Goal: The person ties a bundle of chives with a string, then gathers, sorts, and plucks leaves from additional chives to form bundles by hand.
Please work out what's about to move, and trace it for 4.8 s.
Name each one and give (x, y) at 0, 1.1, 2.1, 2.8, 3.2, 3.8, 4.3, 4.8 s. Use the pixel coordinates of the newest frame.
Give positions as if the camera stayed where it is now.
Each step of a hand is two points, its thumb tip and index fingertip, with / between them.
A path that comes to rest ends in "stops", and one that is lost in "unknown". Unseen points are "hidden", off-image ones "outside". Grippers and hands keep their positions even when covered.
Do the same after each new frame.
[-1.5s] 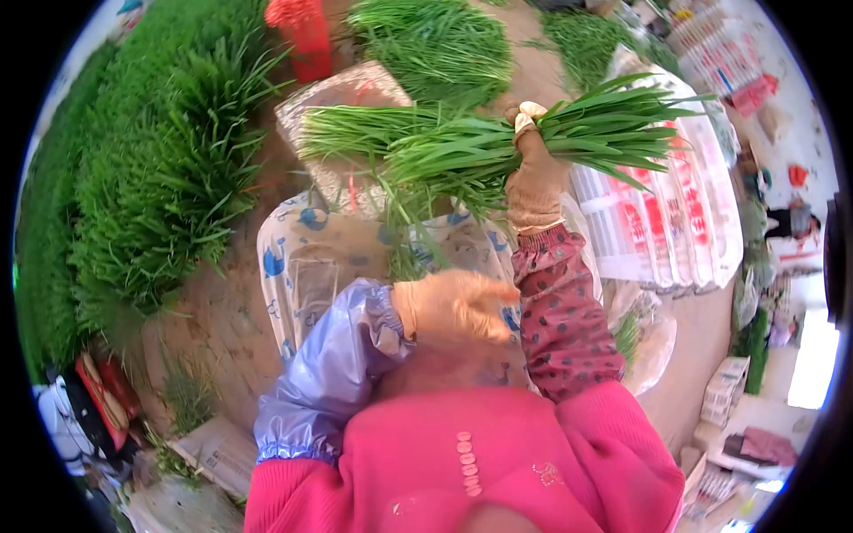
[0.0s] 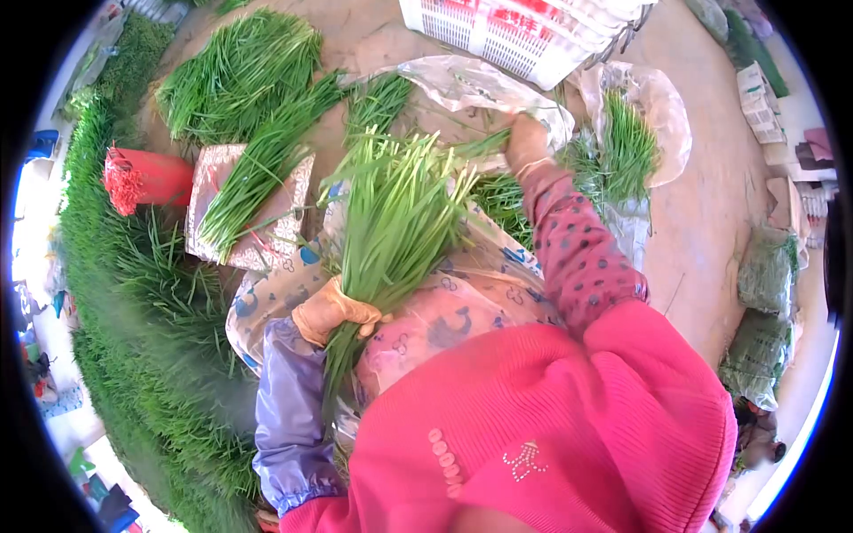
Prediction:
bunch of green chives: (380, 247) (415, 236) (408, 237) (410, 249) (406, 259) (402, 258) (399, 273) (386, 262)
left hand: (377, 319)/(390, 295) (386, 307)/(399, 266) (354, 249)/(386, 197) (354, 260)/(404, 210) (358, 264)/(399, 217) (343, 264)/(389, 218) (334, 288)/(391, 249) (315, 286)/(350, 238)
right hand: (507, 125)/(511, 126) (485, 194)/(489, 156) (509, 147)/(503, 140) (533, 178)/(536, 178) (555, 188)/(560, 178) (458, 144)/(449, 148) (593, 144)/(586, 145) (446, 231)/(421, 192)

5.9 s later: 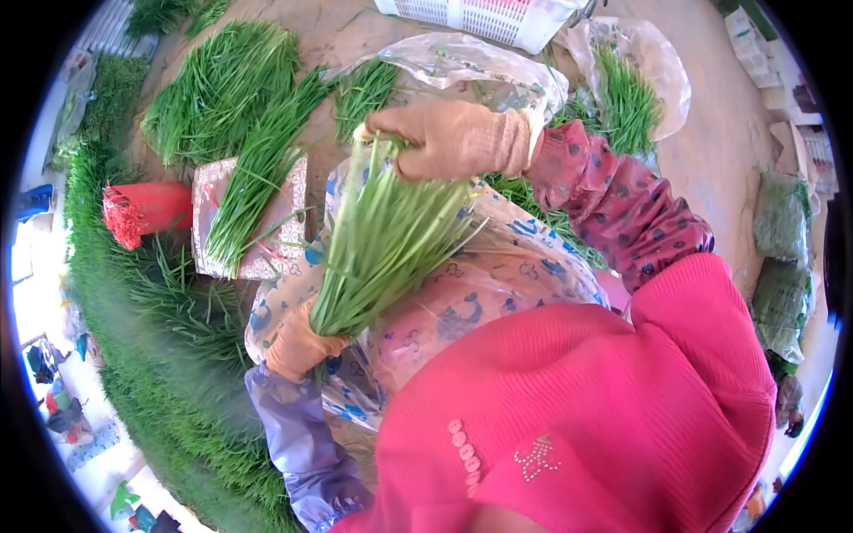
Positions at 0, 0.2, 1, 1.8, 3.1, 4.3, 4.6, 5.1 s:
bunch of green chives: (373, 260) (372, 254) (338, 256) (320, 258) (348, 251) (351, 263) (346, 267) (339, 249)
left hand: (348, 342)/(349, 306) (347, 348)/(349, 312) (342, 343)/(340, 296) (341, 335)/(336, 319) (350, 318)/(340, 279) (297, 308)/(351, 257) (292, 317)/(337, 269) (290, 305)/(327, 265)
right hand: (397, 159)/(369, 129) (386, 104)/(372, 94) (448, 81)/(434, 82) (473, 112)/(458, 109) (367, 182)/(327, 134) (386, 178)/(386, 167) (500, 126)/(491, 111) (403, 203)/(385, 171)

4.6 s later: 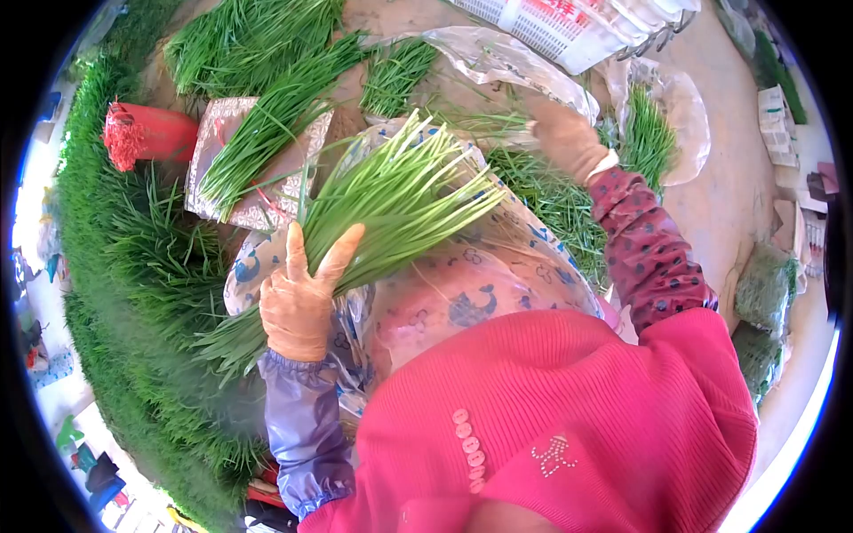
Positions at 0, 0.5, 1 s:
bunch of green chives: (367, 229) (368, 207) (372, 226)
left hand: (291, 272)/(360, 228) (295, 257)/(355, 220) (306, 263)/(360, 245)
right hand: (540, 132)/(534, 115) (448, 176)/(432, 141) (531, 129)/(526, 116)

